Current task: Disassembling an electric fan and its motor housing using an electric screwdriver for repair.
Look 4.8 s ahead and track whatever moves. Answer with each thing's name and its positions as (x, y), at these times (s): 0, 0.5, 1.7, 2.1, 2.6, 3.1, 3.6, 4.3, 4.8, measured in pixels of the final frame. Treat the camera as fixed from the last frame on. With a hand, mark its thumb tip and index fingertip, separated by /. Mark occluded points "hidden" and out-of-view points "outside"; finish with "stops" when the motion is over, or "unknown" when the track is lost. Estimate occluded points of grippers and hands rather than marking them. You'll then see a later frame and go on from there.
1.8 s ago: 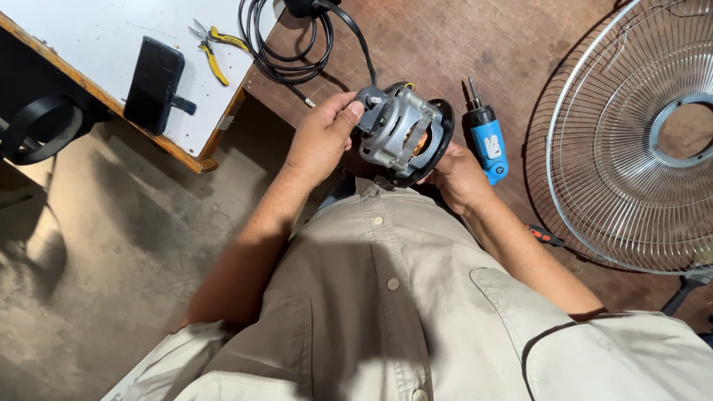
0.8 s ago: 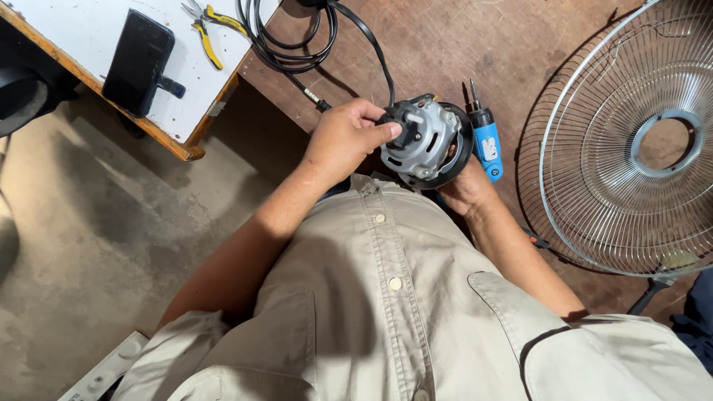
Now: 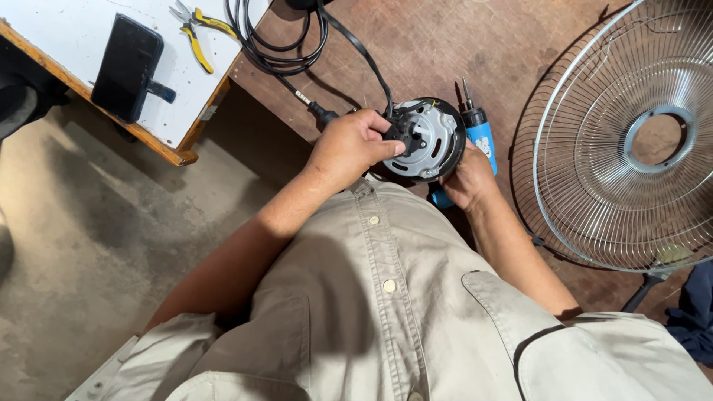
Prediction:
silver electric fan motor: (420, 140) (421, 131) (423, 123) (420, 121) (399, 124) (389, 100) (370, 86) (395, 91) (396, 89)
round black perforated motor plate: (451, 145) (448, 116) (447, 99) (440, 103) (394, 160) (387, 130) (371, 115) (372, 95) (370, 81)
left hand: (400, 148)/(392, 131) (384, 149)/(388, 134) (357, 154)/(369, 94) (355, 149)/(370, 100) (347, 131)/(344, 117) (345, 94)/(332, 88) (339, 83)/(345, 51) (377, 56)/(403, 54) (339, 92)/(345, 64)
right hand: (443, 139)/(438, 136) (490, 96)/(446, 99) (463, 143)/(470, 134) (456, 137)/(465, 121) (438, 120)/(425, 132) (444, 117)/(411, 141) (434, 137)/(421, 146) (341, 151)/(347, 131) (463, 189)/(489, 189)

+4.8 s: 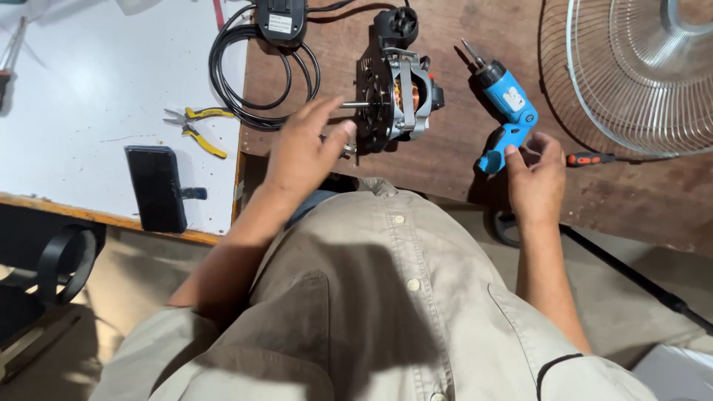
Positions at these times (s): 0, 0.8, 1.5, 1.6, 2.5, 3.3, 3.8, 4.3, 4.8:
silver electric fan motor: (405, 96) (404, 102) (477, 83) (473, 88) (457, 102) stops
round black perforated motor plate: (377, 100) (387, 126) (490, 111) (483, 109) (471, 105) stops
blue electric screwdriver: (508, 98) (508, 98) (567, 120) (579, 132) (540, 141) (543, 136) (534, 133) (549, 129) (544, 131)
left hand: (353, 127)/(345, 97) (423, 145)/(368, 119) (475, 118)/(469, 102) (490, 111)/(475, 65) (470, 71)/(456, 59) (471, 70)/(457, 60) (471, 72)/(456, 62) (469, 75)/(456, 65) (462, 74)/(455, 59)
right hand: (508, 148)/(534, 136) (505, 137)/(527, 125) (564, 152)/(567, 137) (576, 166)/(573, 144) (540, 172)/(541, 148) (544, 167)/(544, 146) (550, 170)/(559, 140) (547, 157)/(552, 125) (541, 161)/(546, 130)

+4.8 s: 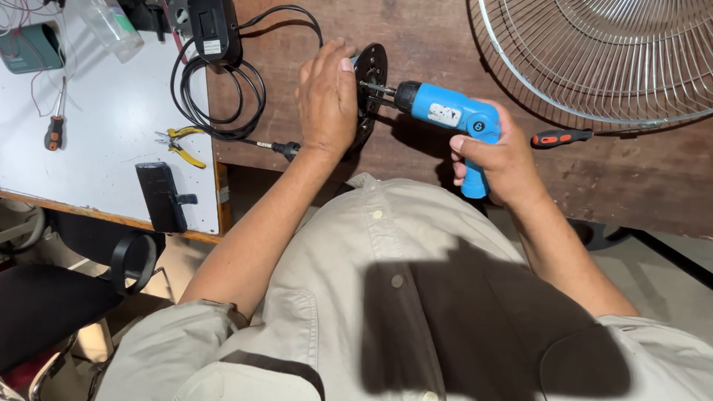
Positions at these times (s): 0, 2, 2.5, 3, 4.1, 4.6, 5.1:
silver electric fan motor: (350, 91) (351, 90) (355, 94) (359, 92) (397, 118) stops
round black perforated motor plate: (370, 92) (377, 101) (373, 99) (374, 98) (385, 109) stops
blue electric screwdriver: (448, 109) (483, 121) (462, 102) (461, 92) (462, 97) (464, 98) (462, 133)
left hand: (342, 64)/(355, 50) outside/(374, 3) (372, 44)/(369, 68) (376, 47)/(368, 71) (383, 63)/(391, 23) (373, 62)/(377, 72) (380, 51)/(387, 55)
right hand: (453, 142)/(464, 109) (487, 150)/(494, 128) (471, 125)/(473, 107) (467, 122)/(476, 98) (467, 126)/(476, 104) (471, 126)/(476, 103) (470, 157)/(474, 137)

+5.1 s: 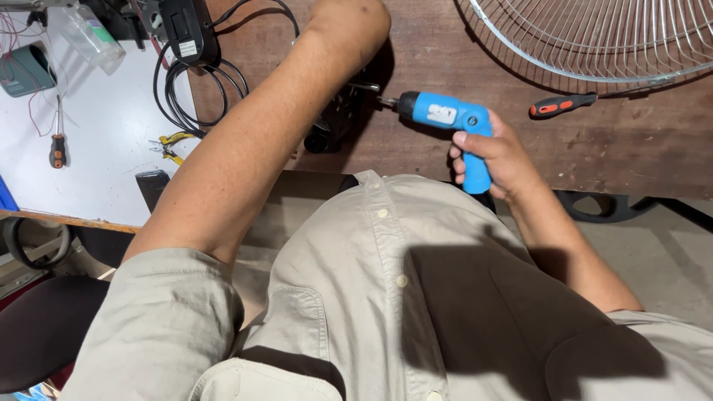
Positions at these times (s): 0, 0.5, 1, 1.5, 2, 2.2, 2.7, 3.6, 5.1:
silver electric fan motor: (326, 115) (326, 115) (308, 78) (302, 73) (301, 74) (298, 72) (298, 70) (294, 70) (292, 90)
round black perforated motor plate: (349, 102) (349, 102) (342, 87) stops
right hand: (455, 137)/(460, 115) (446, 139)/(450, 117) (444, 139)/(446, 120) (446, 139)/(446, 120) (443, 135)/(448, 117) (439, 137)/(448, 114) (447, 137)/(449, 117) (443, 133)/(450, 113) (447, 138)/(452, 114)

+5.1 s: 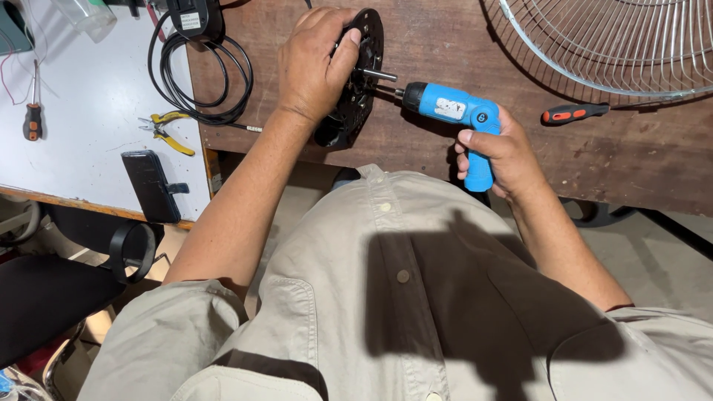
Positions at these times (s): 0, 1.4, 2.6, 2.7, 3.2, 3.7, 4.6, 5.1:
blue electric screwdriver: (452, 106) (442, 129) stops
right hand: (462, 137)/(467, 112) (452, 161)/(459, 134) (452, 154)/(455, 134) (451, 154)/(458, 133) (451, 154)/(462, 131) (452, 157)/(462, 131) (454, 154)/(457, 133) (452, 156)/(462, 127)

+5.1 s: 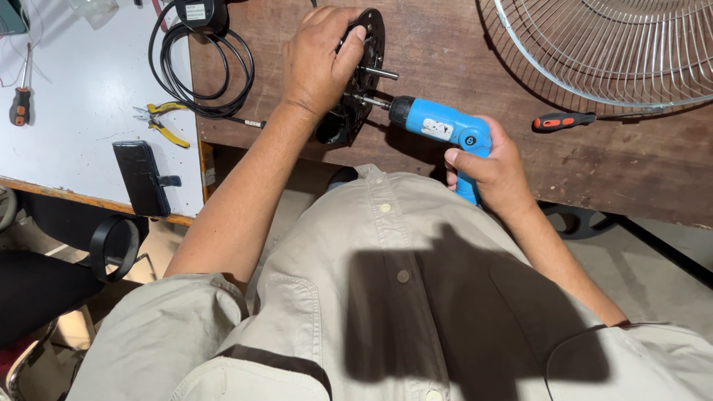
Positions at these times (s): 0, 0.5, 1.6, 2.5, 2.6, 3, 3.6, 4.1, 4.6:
silver electric fan motor: (339, 71) (338, 72) (338, 52) (337, 50) (338, 52) (331, 49) (334, 46) (329, 51) (354, 43)
round black perforated motor plate: (362, 74) (360, 75) (360, 67) (367, 78) (370, 78) (378, 97) outside outside outside
blue electric screwdriver: (441, 124) (464, 121) (478, 49) (482, 52) (482, 52) (482, 52) (482, 52) (482, 52) (491, 56)
left hand: (360, 30)/(365, 18) (363, 24)/(366, 12) (360, 68)/(344, 39) (355, 77)/(352, 68) (360, 77)/(360, 64) (344, 89)/(355, 68) (346, 93)/(353, 85) (340, 96)/(349, 103) (369, 85)/(362, 75)
right hand: (449, 154)/(460, 127) (470, 152)/(476, 129) (476, 90)/(515, 67) (391, 38)/(391, 9) (405, 39)/(400, 19) (430, 57)/(424, 52) outside outside (477, 96)/(522, 86)

